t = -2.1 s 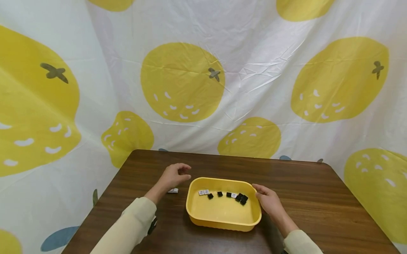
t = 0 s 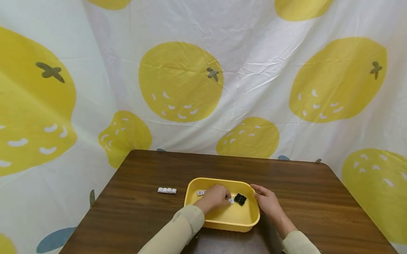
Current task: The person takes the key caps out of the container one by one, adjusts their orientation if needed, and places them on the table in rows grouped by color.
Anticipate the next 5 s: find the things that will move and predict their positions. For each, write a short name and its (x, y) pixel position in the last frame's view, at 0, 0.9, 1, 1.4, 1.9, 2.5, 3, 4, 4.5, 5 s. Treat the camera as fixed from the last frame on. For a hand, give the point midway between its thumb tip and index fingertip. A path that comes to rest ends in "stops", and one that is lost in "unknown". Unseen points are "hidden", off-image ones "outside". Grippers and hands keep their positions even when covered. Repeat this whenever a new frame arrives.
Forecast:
white keycap: (231, 201) (225, 193) (223, 192) (218, 188) (216, 186) (211, 182) (188, 173) (153, 187) (155, 189) (156, 189)
left hand: (231, 197) (224, 190) (223, 189) (220, 185) (219, 182) (214, 179) (192, 171) (160, 184) stops

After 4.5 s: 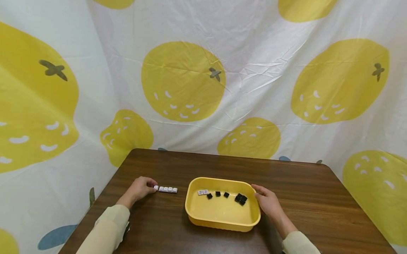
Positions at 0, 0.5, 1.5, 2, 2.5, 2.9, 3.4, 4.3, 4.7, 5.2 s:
left hand: (162, 185) (162, 185) (163, 178) (197, 169) (213, 182) (211, 185) (210, 181) (203, 191) stops

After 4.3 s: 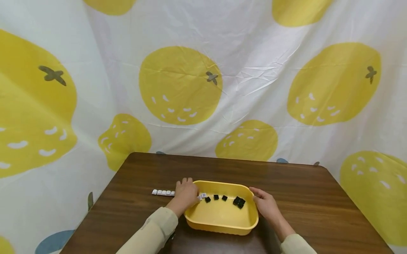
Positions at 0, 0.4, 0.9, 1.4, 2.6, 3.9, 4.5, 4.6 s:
white keycap: (200, 197) (199, 197) (199, 197) (204, 190) (209, 187) (208, 187) (207, 185) (205, 183)
left hand: (201, 195) (201, 195) (201, 196) (206, 186) (211, 185) (211, 185) (211, 181) (209, 180)

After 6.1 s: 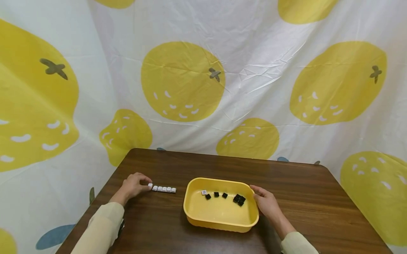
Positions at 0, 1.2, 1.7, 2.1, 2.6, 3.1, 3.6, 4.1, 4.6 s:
white keycap: (204, 193) (204, 193) (204, 193) (204, 193) (204, 193) (204, 193) (205, 194) (205, 194) (210, 182)
left hand: (157, 182) (156, 184) (157, 184) (157, 183) (188, 172) (206, 185) (208, 190) (208, 190) (212, 179)

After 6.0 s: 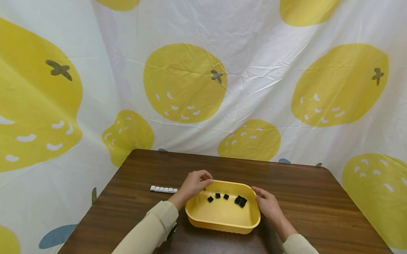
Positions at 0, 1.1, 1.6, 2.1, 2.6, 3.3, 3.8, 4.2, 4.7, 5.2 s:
white keycap: (212, 181) (173, 172) (151, 178) (147, 186) stops
left hand: (215, 178) (178, 170) (158, 175) (152, 183) (153, 185) (154, 182) (178, 170) (208, 180) (211, 196) (211, 196)

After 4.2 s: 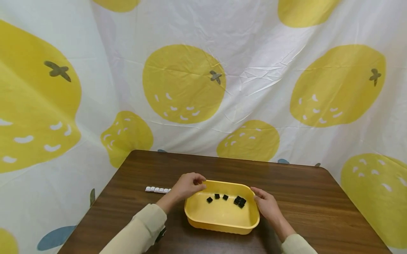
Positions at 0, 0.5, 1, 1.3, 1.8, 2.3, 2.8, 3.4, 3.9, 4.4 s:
black keycap: (209, 200) (210, 199) (211, 199) (213, 195) (215, 189) (212, 188) (211, 188) (214, 206) stops
left hand: (208, 180) (210, 196) (210, 197) (213, 194) (216, 186) (213, 185) (212, 184) (212, 183) (216, 199) (216, 201)

